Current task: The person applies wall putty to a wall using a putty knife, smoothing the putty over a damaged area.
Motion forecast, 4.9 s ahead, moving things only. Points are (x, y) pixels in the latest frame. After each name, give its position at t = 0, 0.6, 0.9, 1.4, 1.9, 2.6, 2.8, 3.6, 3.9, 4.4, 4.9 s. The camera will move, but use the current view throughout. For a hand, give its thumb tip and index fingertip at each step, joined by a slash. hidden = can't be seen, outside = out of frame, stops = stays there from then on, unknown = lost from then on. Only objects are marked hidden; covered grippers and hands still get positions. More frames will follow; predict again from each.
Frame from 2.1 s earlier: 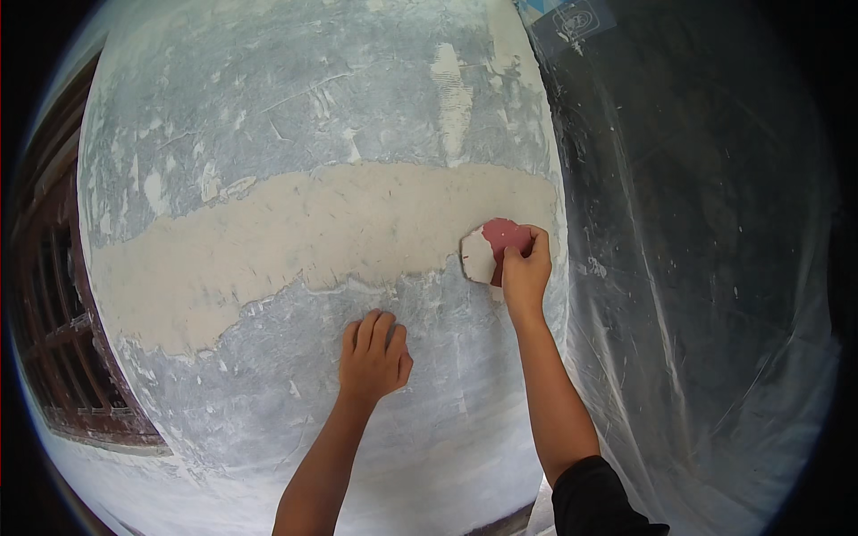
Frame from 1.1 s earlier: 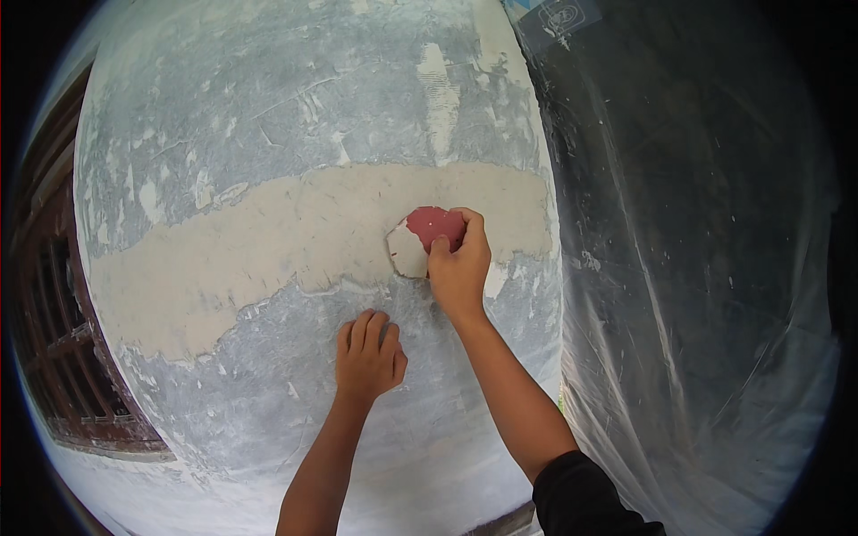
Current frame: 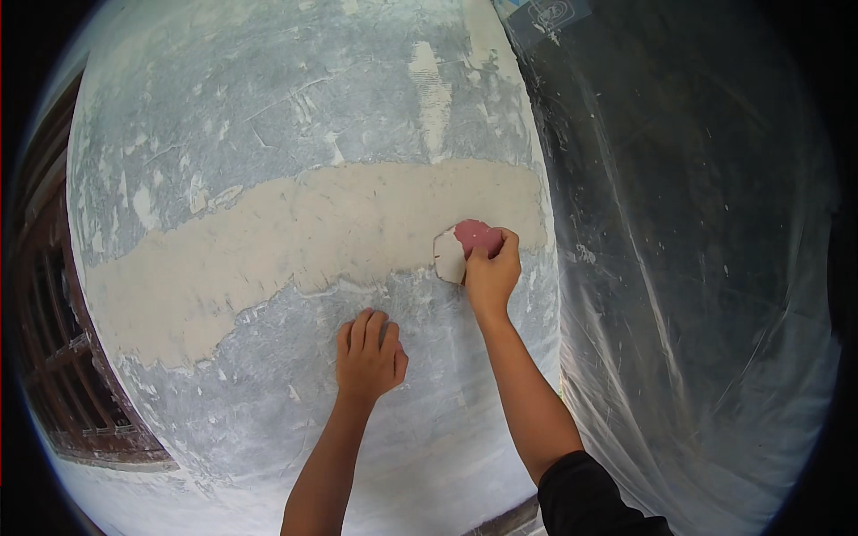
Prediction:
red plastic putty scraper: (465, 249) (491, 250) (436, 242) (478, 249) (488, 252) (497, 277) (486, 273) (519, 417) (539, 468) (560, 529) outside
right hand: (480, 249)/(493, 232) (508, 249)/(522, 234) (451, 241)/(463, 219) (494, 245)/(505, 231) (504, 248)/(513, 236) (511, 280)/(522, 274) (501, 274)/(516, 268) (533, 413)/(535, 403) (551, 462)/(551, 455) (569, 524)/(571, 519) outside

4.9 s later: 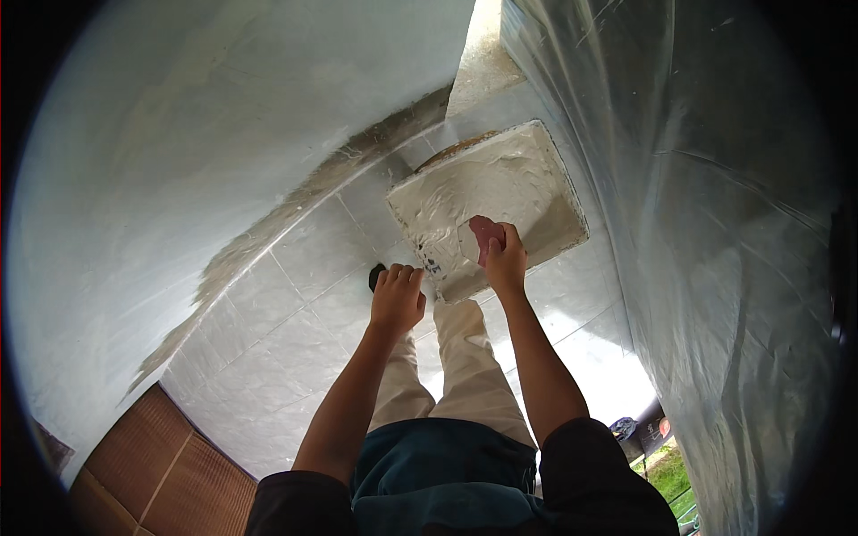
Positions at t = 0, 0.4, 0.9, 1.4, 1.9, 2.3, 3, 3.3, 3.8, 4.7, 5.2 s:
red plastic putty scraper: (480, 240) (474, 247) (473, 246) (473, 254) (468, 279) (476, 239) outside hidden hidden hidden hidden
left hand: (416, 292)/(420, 276) (416, 302)/(423, 288) (415, 294)/(420, 278) (410, 292)/(415, 276) (401, 291)/(405, 275) (393, 260)/(398, 240) (175, 42)/outside unknown
right hand: (491, 239)/(497, 225) (482, 247)/(487, 233) (482, 247)/(487, 233) (485, 256)/(491, 241) (482, 273)/(487, 259) (493, 237)/(492, 225) outside unknown

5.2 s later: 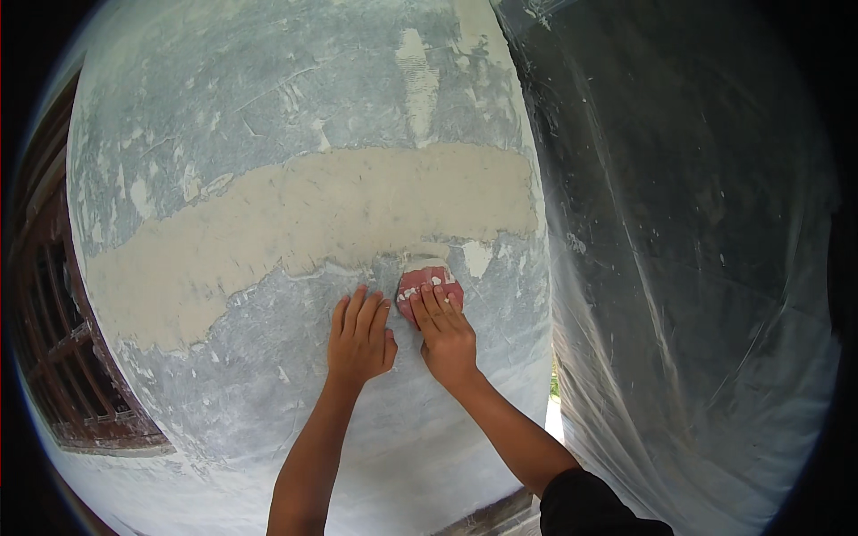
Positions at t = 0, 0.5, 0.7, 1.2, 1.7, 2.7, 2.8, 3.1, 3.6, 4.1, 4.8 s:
red plastic putty scraper: (428, 291) (463, 234) (446, 226) (459, 200) (455, 220) (466, 227) (489, 232) (482, 241) (487, 252) (468, 248) (490, 255)
right hand: (433, 322)/(417, 293) (481, 227)/(470, 205) (462, 213)/(448, 197) (470, 194)/(467, 172) (471, 210)/(469, 189) (484, 221)/(491, 207) (498, 225)/(505, 211) (499, 237)/(507, 223) (503, 249)/(513, 239) (487, 245)/(495, 231) (506, 253)/(516, 241)

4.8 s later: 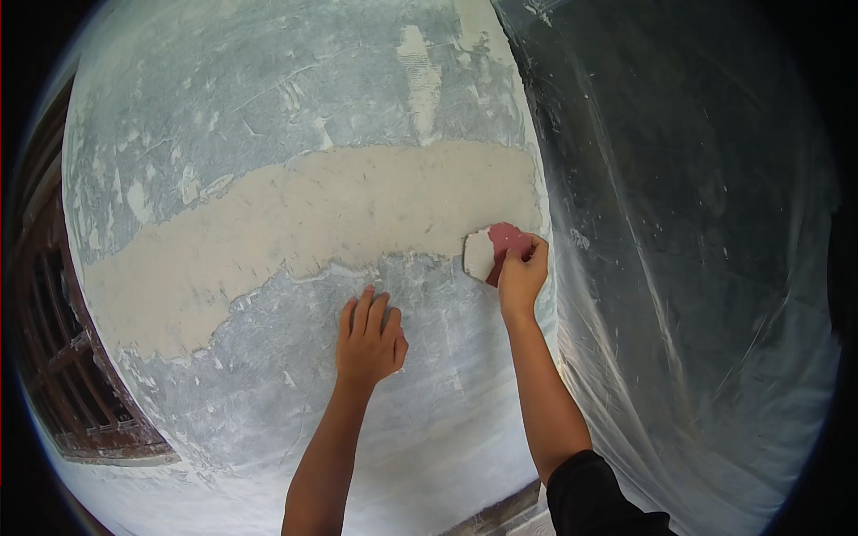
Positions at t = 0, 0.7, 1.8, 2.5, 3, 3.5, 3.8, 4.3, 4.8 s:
red plastic putty scraper: (496, 252) (491, 249) (473, 238) (486, 250) (507, 258) (513, 281) (505, 323) (533, 410) (556, 493)
left hand: (394, 331)/(391, 313) (395, 331)/(393, 313) (394, 332)/(391, 313) (394, 330)/(391, 312) (394, 331)/(391, 313) (394, 329)/(392, 311) (403, 337)/(405, 321) (487, 466)/(490, 457) (512, 535)/(516, 525)
right hand: (512, 250)/(521, 238) (510, 245)/(518, 232) (489, 235)/(499, 226) (506, 244)/(513, 233) (523, 251)/(530, 243) (530, 278)/(536, 269) (520, 319)/(526, 311) (544, 404)/(544, 395) (563, 488)/(564, 483)

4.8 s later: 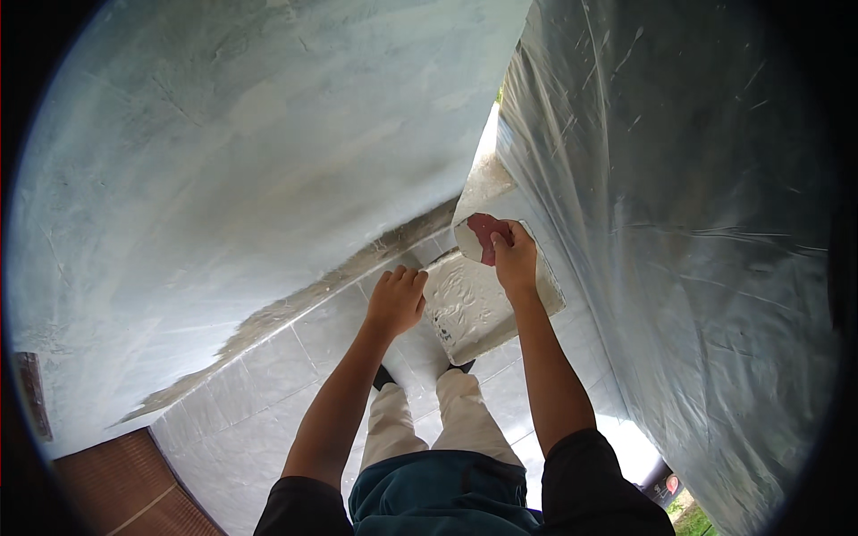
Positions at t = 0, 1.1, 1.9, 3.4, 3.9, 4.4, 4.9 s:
red plastic putty scraper: (481, 239) (478, 322) (474, 323) (462, 345) (464, 348) (465, 347) (467, 340)
left hand: (418, 294)/(422, 279) (427, 359)/(430, 341) (421, 362)/(424, 346) (417, 363)/(419, 346) stops
right hand: (492, 235)/(494, 226) (485, 321)/(489, 314) (482, 319)/(486, 312) (470, 337)/(474, 328) (474, 340)/(478, 333) stops

